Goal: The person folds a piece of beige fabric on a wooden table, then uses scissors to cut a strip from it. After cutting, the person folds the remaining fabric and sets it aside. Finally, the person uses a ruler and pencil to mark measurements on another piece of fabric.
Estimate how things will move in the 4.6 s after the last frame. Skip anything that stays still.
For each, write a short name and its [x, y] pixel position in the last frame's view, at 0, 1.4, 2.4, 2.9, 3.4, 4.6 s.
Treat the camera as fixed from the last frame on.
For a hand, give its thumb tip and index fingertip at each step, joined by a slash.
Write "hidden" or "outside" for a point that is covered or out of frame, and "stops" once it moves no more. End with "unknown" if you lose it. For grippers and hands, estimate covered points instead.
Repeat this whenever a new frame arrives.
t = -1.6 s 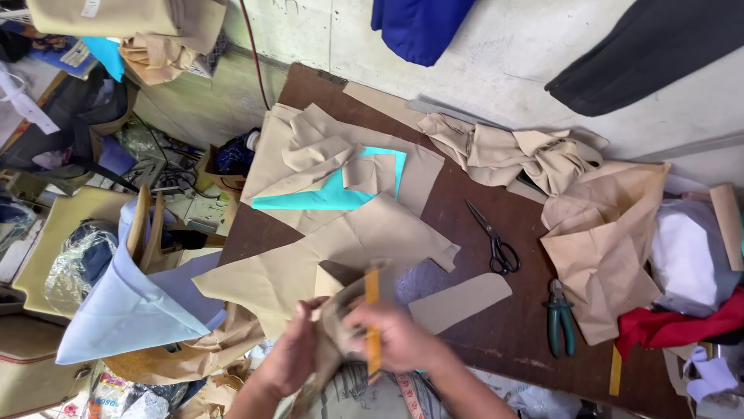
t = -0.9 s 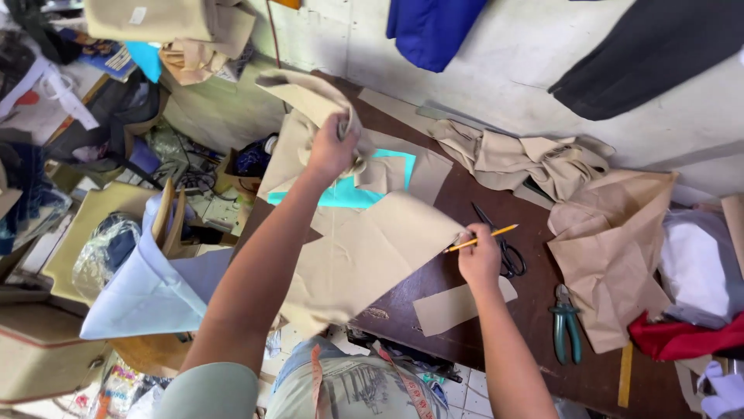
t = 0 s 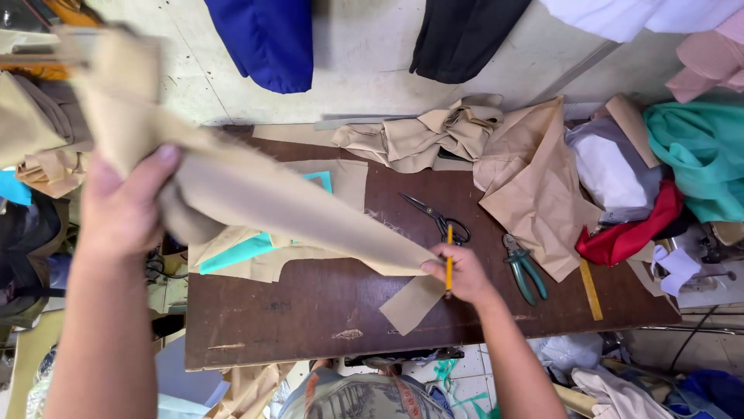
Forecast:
yellow pencil: [449, 258] [470, 276] [391, 202] [340, 198] [314, 224] [555, 179]
wide beige fabric piece with striped edge: [267, 198] [340, 279] [350, 249] [342, 170] stops
long beige fabric piece: [195, 206] [195, 206] [234, 191] [202, 197] [48, 257] [368, 265]
left hand: [171, 150]/[162, 127] [192, 337]/[173, 336] [263, 200]/[238, 217] [217, 202]/[219, 187] outside [285, 327]/[250, 309]
right hand: [422, 268]/[424, 267] [456, 277]/[447, 272] [349, 218]/[350, 206] [302, 199]/[319, 171] [309, 235]/[299, 234] [530, 183]/[540, 178]

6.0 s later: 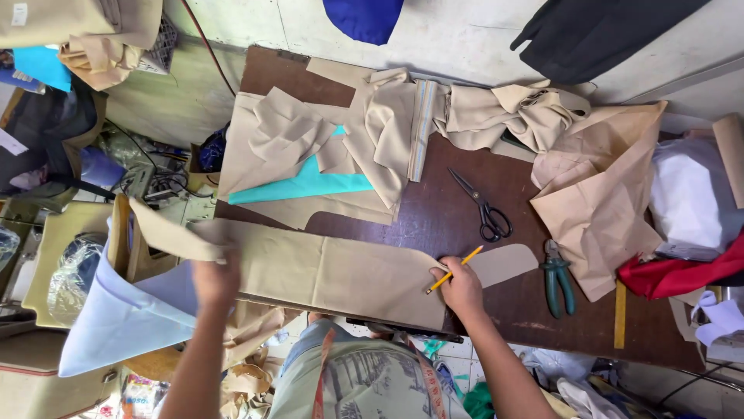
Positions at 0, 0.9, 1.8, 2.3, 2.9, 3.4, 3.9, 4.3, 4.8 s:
yellow pencil: [455, 269] [442, 197] stops
black scissors: [484, 209] [487, 202] [580, 351] [585, 373] [575, 362] [549, 356] [529, 362] [510, 364] [480, 352]
long beige fabric piece: [325, 274] [355, 265] [363, 274] [368, 276] [365, 275] [366, 275] [363, 274] stops
left hand: [229, 248]/[219, 243] [380, 301]/[354, 272] [475, 317]/[460, 310] [474, 310]/[462, 311] stops
right hand: [431, 272]/[439, 263] [488, 218]/[495, 213] [535, 318]/[549, 310] [519, 323]/[540, 314] [512, 321]/[537, 310] [504, 312]/[525, 303] [489, 310]/[509, 302] [474, 307]/[496, 300] [455, 304]/[476, 301]

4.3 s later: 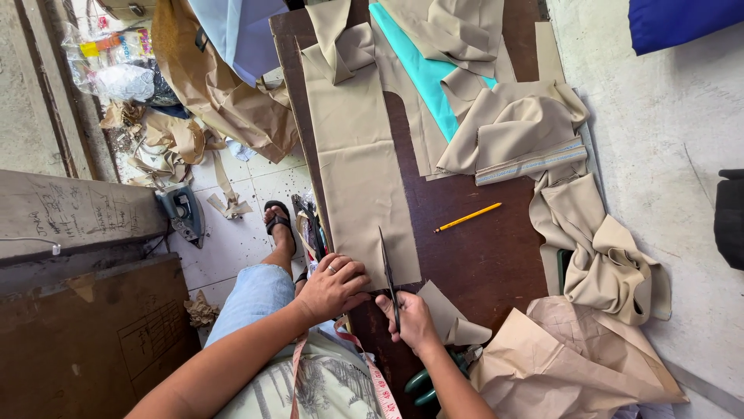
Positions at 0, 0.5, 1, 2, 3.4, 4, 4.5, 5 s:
black scissors: [391, 285] [385, 265] [383, 253] [371, 212] [295, 204] [312, 153] [333, 140] [341, 145]
long beige fabric piece: [357, 163] [356, 157] [355, 153] [352, 149] [331, 102] [332, 101] [332, 96] [333, 95]
left hand: [370, 292]/[367, 279] [370, 293]/[363, 280] [371, 291]/[363, 278] [369, 288]/[364, 274] [296, 57]/[303, 52] [296, 66]/[284, 67] [295, 58]/[285, 65] [305, 67]/[304, 55]
right hand: [377, 295]/[394, 315] [369, 275]/[381, 297] [369, 264]/[381, 284] [355, 218]/[358, 232] [278, 197]/[256, 215] [303, 134]/[283, 143] [323, 124]/[303, 136] [326, 127]/[304, 141]

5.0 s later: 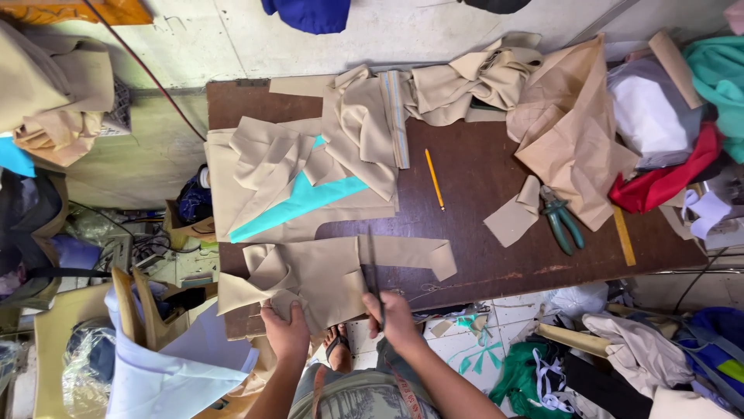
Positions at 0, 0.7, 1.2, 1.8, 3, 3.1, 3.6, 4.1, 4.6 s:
black scissors: [374, 283] [479, 231] stops
wide beige fabric piece with striped edge: [366, 126] [366, 126] [366, 126] [360, 113] [447, 112] stops
long beige fabric piece: [314, 279] [371, 263] [364, 269] stops
narrow beige fabric strip: [413, 253] [443, 251] [454, 199] hidden hidden hidden hidden hidden hidden
turquoise fabric piece: [300, 201] [300, 201] [300, 201] [300, 201] [300, 201] [300, 201] [300, 201] [300, 201] [320, 228]
stack of flat beige fabric panels: [296, 186] [296, 186] [296, 186] [296, 186] [296, 186] [296, 186] [296, 186] [310, 198] [298, 187]
rectangular beige fabric piece: [270, 161] [270, 161] [270, 155] [223, 164] [300, 174] [303, 175] [313, 177] [308, 181] [294, 175]
left hand: [293, 304]/[276, 302] [391, 278]/[368, 282] [306, 187]/[281, 172] [203, 173]/[202, 175] [217, 189]/[203, 192] [242, 199]/[207, 185] [269, 184]/[250, 150] [255, 195]/[237, 167] [316, 201]/[299, 177]
right hand: [362, 295]/[369, 315] [441, 266]/[446, 244] [468, 199]/[458, 191] [341, 142]/[353, 129] [371, 173]/[380, 174] [397, 162]/[401, 169] [387, 138]/[399, 131] [385, 133]/[400, 132] [358, 154]/[366, 152]

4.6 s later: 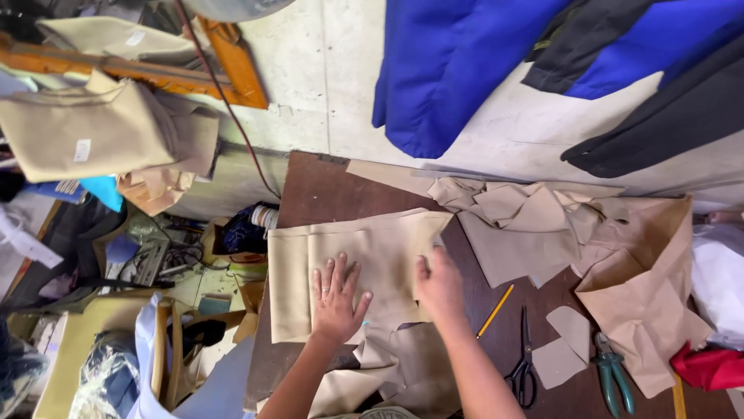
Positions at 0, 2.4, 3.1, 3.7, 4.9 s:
wide beige fabric piece with striped edge: [517, 236] [517, 236] [517, 236] [517, 236] [498, 228]
long beige fabric piece: [389, 370] [389, 370] [389, 370] [381, 334] [369, 340]
narrow beige fabric strip: hidden hidden [479, 353] [471, 363] [489, 377]
stack of flat beige fabric panels: [355, 277] outside hidden hidden hidden
left hand: [369, 295]/[357, 265] outside [305, 362]/[293, 336] [185, 340]/[190, 331] [225, 371]/[221, 373]

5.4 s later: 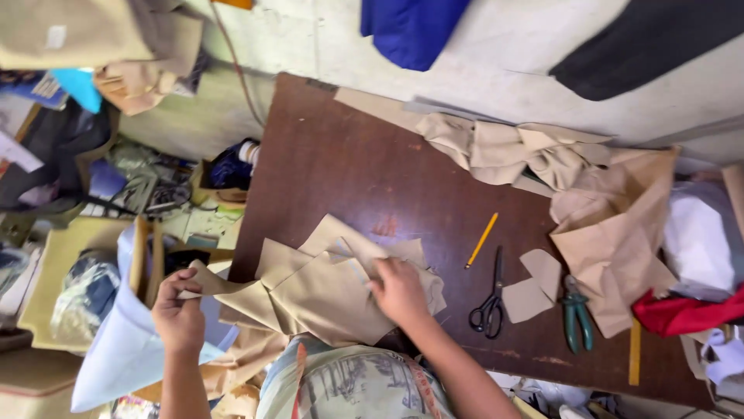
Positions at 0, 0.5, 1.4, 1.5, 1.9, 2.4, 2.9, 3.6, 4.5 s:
wide beige fabric piece with striped edge: [337, 285] [370, 241] [359, 241] [345, 244] [364, 244] [364, 244] [344, 249] [339, 262] [381, 246]
long beige fabric piece: [256, 297] [271, 263] [266, 257] [248, 254] [418, 249] [419, 251] [410, 252] [386, 262] [394, 260]
narrow beige fabric strip: [431, 291] [431, 291] [431, 291] [431, 291] [431, 291] [431, 291] [431, 291] [441, 274] [425, 256]
small rounded beige fabric piece: [531, 287] [531, 287] [531, 287] [531, 287] [533, 281] [529, 287] [513, 278] [366, 238] hidden
left hand: [194, 291]/[196, 290] [171, 314]/[183, 309] [179, 254]/[166, 245] [192, 250]/[179, 239] [341, 225]/[339, 216] [345, 249]/[338, 237] [297, 265]/[282, 261] [299, 261]/[290, 263] [394, 274]/[384, 264]
right hand: [366, 283]/[373, 260] [390, 246]/[412, 229] [329, 247]/[332, 240] [308, 258]/[313, 253] [522, 294]/[535, 289] [531, 292]/[549, 288] [511, 281]/[528, 256] [427, 279]/[447, 266] [446, 256]/[446, 254]

